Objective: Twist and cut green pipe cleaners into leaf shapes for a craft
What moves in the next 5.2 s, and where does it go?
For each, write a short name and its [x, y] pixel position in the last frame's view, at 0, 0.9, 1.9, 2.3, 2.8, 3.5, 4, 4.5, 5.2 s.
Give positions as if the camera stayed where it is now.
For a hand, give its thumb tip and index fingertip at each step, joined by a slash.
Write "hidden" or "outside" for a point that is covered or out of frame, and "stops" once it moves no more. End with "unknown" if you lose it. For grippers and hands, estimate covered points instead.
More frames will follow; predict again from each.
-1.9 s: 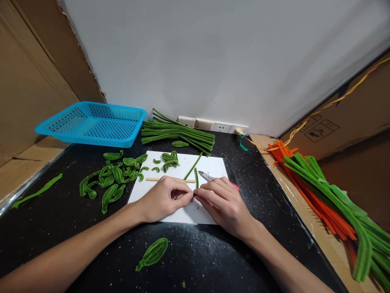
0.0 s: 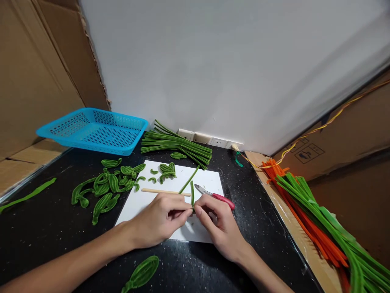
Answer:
left hand: [190, 209]/[184, 224] [196, 205]/[190, 214] [196, 207]/[187, 219] [195, 209]/[183, 221] [195, 207]/[185, 218] [192, 206]/[181, 218] [196, 211]/[190, 220] [201, 212]/[189, 216] [194, 201]/[187, 209]

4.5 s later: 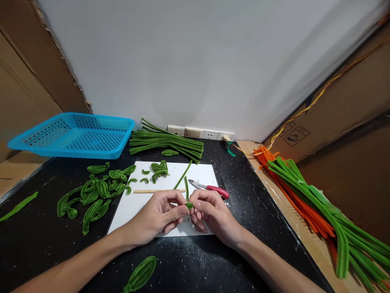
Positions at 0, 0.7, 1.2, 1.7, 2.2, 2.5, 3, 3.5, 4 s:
small green pipe cleaner leaf: [190, 205] [186, 202] [188, 203] [187, 201] [186, 198] [187, 198] [189, 200] [188, 203] [191, 204]
left hand: [192, 207]/[183, 212] [185, 196]/[180, 205] [186, 197]/[182, 206] [184, 194]/[180, 204] [183, 191]/[178, 203] [185, 190]/[180, 202] [189, 201]/[186, 211] [190, 206]/[184, 220] [189, 208]/[182, 222]

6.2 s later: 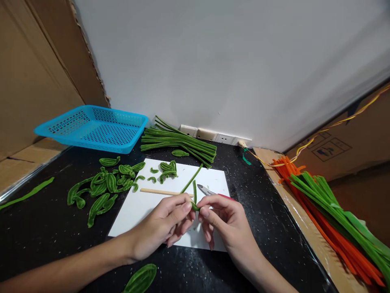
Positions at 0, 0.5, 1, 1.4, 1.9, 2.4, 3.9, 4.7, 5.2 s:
small green pipe cleaner leaf: [195, 207] [194, 211] [193, 216] [189, 217] [191, 218] [195, 213] [191, 215] [160, 176] hidden
left hand: [194, 200]/[192, 220] [194, 200]/[190, 214] [197, 207]/[190, 221] [194, 206]/[188, 223] [193, 203]/[191, 222] [192, 201]/[195, 222] [197, 220]/[183, 235] [182, 205]/[181, 224] [167, 182]/[175, 182]
right hand: [198, 208]/[196, 209] [198, 207]/[196, 217] [196, 210]/[196, 217] [193, 210]/[190, 221] [195, 212]/[191, 224] [201, 205]/[199, 219] [198, 215]/[195, 216] [170, 180]/[160, 182] [195, 170]/[191, 170]

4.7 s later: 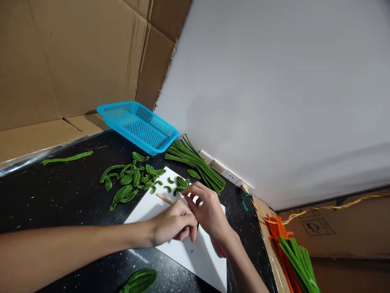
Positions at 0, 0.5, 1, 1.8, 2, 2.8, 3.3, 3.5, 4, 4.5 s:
long green pipe cleaner: hidden hidden hidden hidden hidden [194, 200] [187, 202] [191, 200] [197, 219] [197, 221]
left hand: [196, 225]/[192, 243] [187, 199]/[192, 201] [190, 204]/[194, 208] [192, 211]/[193, 219] [193, 209]/[194, 216] [204, 191]/[206, 206] [197, 196]/[191, 208] [195, 195]/[195, 198] [204, 199]/[198, 196] [201, 196]/[195, 200]
right hand: [187, 197]/[180, 196] [210, 197]/[206, 195] [225, 214]/[218, 212] [210, 187]/[209, 187] [213, 182]/[210, 184] [232, 213]/[228, 216] [214, 226]/[212, 217] [212, 228]/[209, 222] [202, 234]/[192, 237] [201, 235]/[192, 246]

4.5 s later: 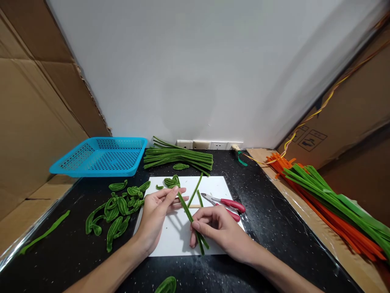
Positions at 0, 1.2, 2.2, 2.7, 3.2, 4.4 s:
long green pipe cleaner: [188, 212] [189, 214] [182, 201] [184, 197] [183, 198] [184, 202]
left hand: [181, 187]/[183, 192] [190, 194]/[184, 199] [187, 193]/[173, 184] [192, 198]/[189, 188] [192, 195]/[190, 188] [199, 211]/[192, 209]
right hand: [190, 223]/[194, 235] [195, 226]/[205, 235] [194, 219]/[198, 224] [194, 213]/[196, 221] [190, 220]/[193, 224] [190, 233]/[196, 235]

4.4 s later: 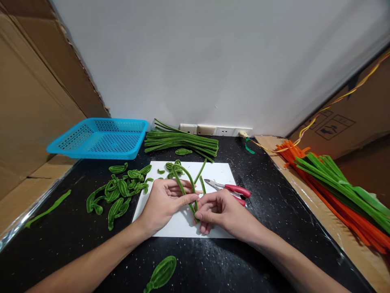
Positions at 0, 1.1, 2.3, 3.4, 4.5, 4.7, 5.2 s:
long green pipe cleaner: [187, 187] [188, 185] [188, 196] [187, 195] [184, 203] [185, 210] [184, 212]
left hand: [203, 197]/[195, 194] [203, 198]/[193, 185] [171, 175]/[167, 183] [176, 174]/[178, 165] [171, 169]/[179, 174] [173, 173]/[179, 182] [173, 175]/[173, 183]
right hand: [192, 218]/[199, 220] [189, 221]/[196, 219] [201, 225]/[199, 202] [200, 225]/[201, 205] [197, 243]/[192, 214] [199, 251]/[190, 218] [200, 254]/[189, 218]

